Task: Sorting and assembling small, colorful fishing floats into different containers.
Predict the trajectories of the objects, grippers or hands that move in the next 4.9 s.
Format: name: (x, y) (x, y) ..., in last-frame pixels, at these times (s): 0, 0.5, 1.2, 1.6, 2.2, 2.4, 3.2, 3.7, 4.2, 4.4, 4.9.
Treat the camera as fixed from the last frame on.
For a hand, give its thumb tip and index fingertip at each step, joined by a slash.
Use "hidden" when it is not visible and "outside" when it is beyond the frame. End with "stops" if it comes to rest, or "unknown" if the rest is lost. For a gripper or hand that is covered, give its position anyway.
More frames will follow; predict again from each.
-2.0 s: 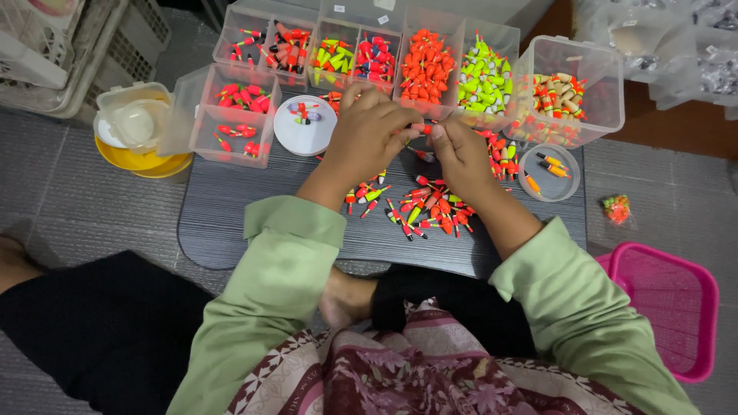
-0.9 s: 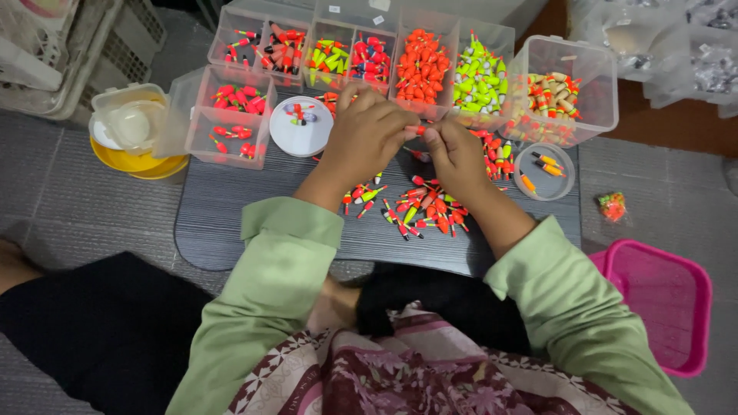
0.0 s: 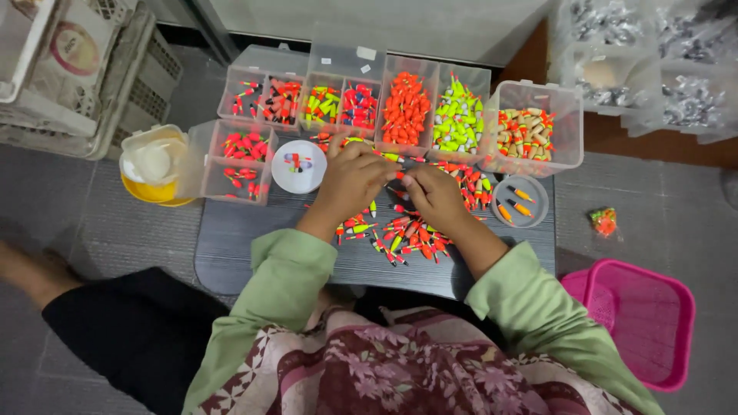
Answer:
pink plastic basket: (634, 323) (634, 323) (634, 323) (634, 323) (634, 323) (634, 323) (635, 258) (641, 271) (604, 270) (605, 237) (594, 218)
left hand: (395, 175)/(398, 167) (327, 150)/(332, 133) (186, 192)/(179, 185) (210, 216)/(198, 217) (234, 215)/(204, 217) (231, 214)/(204, 217) (354, 242)/(355, 230) (352, 238)/(353, 227) (349, 231)/(344, 213) (357, 232)/(349, 210) (344, 238)/(343, 225)
right hand: (405, 179)/(403, 182) (418, 169)/(413, 170) (560, 325)/(550, 334) (512, 375)/(503, 392) (573, 311)/(565, 317) (604, 331)/(597, 334) (613, 295)/(621, 300) (614, 294)/(663, 274) (612, 285)/(628, 274) (566, 242)/(571, 228) (452, 236)/(448, 221)

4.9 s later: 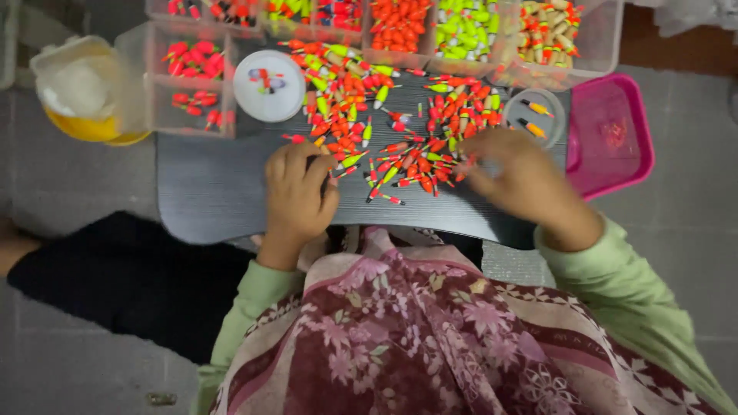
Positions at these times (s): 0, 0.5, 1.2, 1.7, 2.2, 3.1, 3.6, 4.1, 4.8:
left hand: (337, 178)/(335, 162) (333, 183)/(330, 176) (329, 176)/(332, 167) (332, 173)/(332, 166) (329, 174)/(329, 164) (334, 175)/(335, 170) (288, 129)/(282, 150) (282, 100)/(270, 73) (337, 160)/(334, 150)
right hand: (462, 169)/(457, 152) (349, 182)/(351, 166) (342, 174)/(339, 170) (341, 171)/(347, 163) (339, 174)/(342, 159) (340, 172)/(350, 165) (347, 173)/(350, 159) (353, 154)/(357, 145) (349, 160)/(343, 146)

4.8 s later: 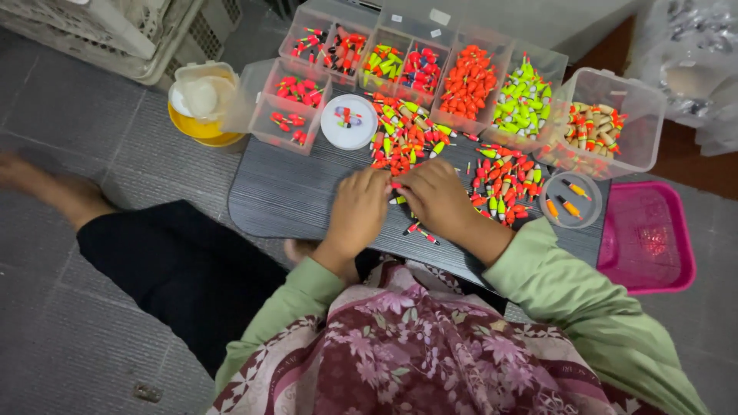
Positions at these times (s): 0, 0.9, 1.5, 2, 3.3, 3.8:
red-orange float: hidden hidden hidden hidden (416, 168) (397, 182)
left hand: (389, 187)/(389, 179) (390, 188)/(389, 188) (387, 185)/(386, 188) (388, 188)/(388, 188) (388, 164)/(383, 162) (385, 182)/(386, 181)
right hand: (398, 191)/(396, 178) (399, 185)/(408, 184) (394, 191)/(400, 178) (396, 190)/(402, 182) (411, 174)/(412, 151) (400, 185)/(409, 174)

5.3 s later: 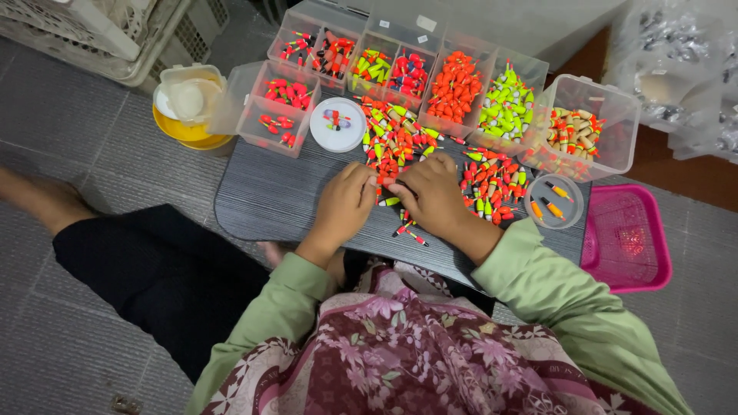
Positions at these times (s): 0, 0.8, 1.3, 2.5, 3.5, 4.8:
left hand: (373, 177)/(378, 180) (375, 176)/(377, 182) (330, 71)/(325, 59) (381, 67)/(380, 77) (354, 72)/(348, 57) (353, 187)/(347, 188)
right hand: (391, 186)/(398, 179) (396, 181)/(398, 172) (442, 160)/(442, 146) (411, 164)/(412, 162) (399, 178)/(401, 170) (408, 212)/(407, 193)

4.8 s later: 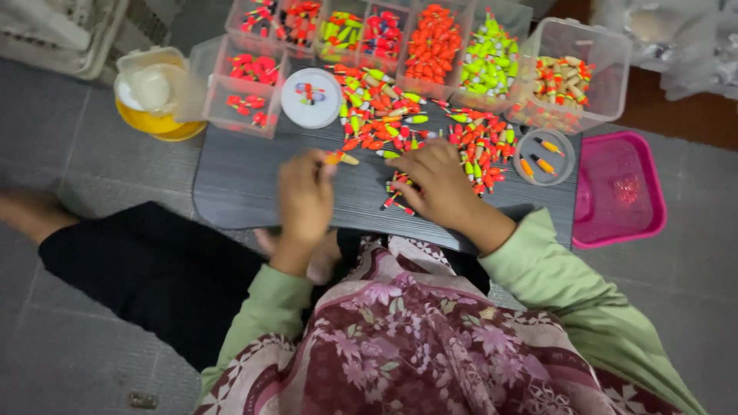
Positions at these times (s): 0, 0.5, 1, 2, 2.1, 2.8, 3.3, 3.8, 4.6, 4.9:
orange float with black end: (331, 160) (386, 177) (388, 177) (388, 178) (389, 177) (390, 174) (544, 157) (541, 163) stops
left hand: (332, 163)/(326, 164) (386, 179)/(384, 172) (378, 172)/(379, 171) (380, 168)/(377, 184) (383, 171)/(380, 179) (379, 169)/(381, 183) (385, 174)/(390, 166) (385, 176)/(388, 172) (405, 174)/(403, 165) (397, 168)/(399, 165)
right hand: (393, 183)/(389, 163) (395, 184)/(402, 182) (399, 181)/(397, 180) (399, 180)/(397, 178) (402, 179)/(399, 178) (401, 179)/(402, 177) (552, 169)/(552, 171) (430, 175)/(436, 156) (427, 161)/(432, 155) (407, 174)/(413, 164)

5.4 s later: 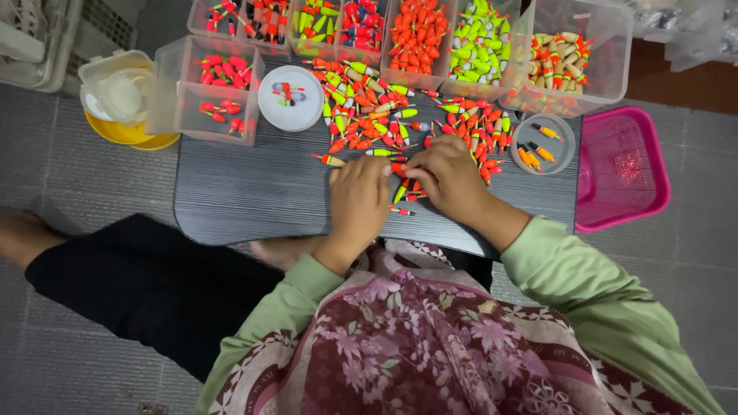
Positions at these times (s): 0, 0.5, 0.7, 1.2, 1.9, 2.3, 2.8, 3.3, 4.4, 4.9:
left hand: (388, 169)/(389, 169) (389, 170)/(389, 172) (391, 171)/(391, 171) (389, 171)/(391, 170) (391, 172)/(393, 170) (390, 171)/(392, 170) (333, 117)/(333, 117) (364, 162)/(373, 141) (395, 187)/(398, 186) (393, 184)/(396, 181)
right hand: (404, 172)/(407, 163) (405, 175)/(410, 152) (406, 172)/(412, 161) (407, 173)/(413, 161) (407, 169)/(416, 162) (410, 167)/(417, 159) (426, 158)/(425, 137) (423, 169)/(433, 162) (405, 185)/(407, 177) (402, 189)/(404, 174)

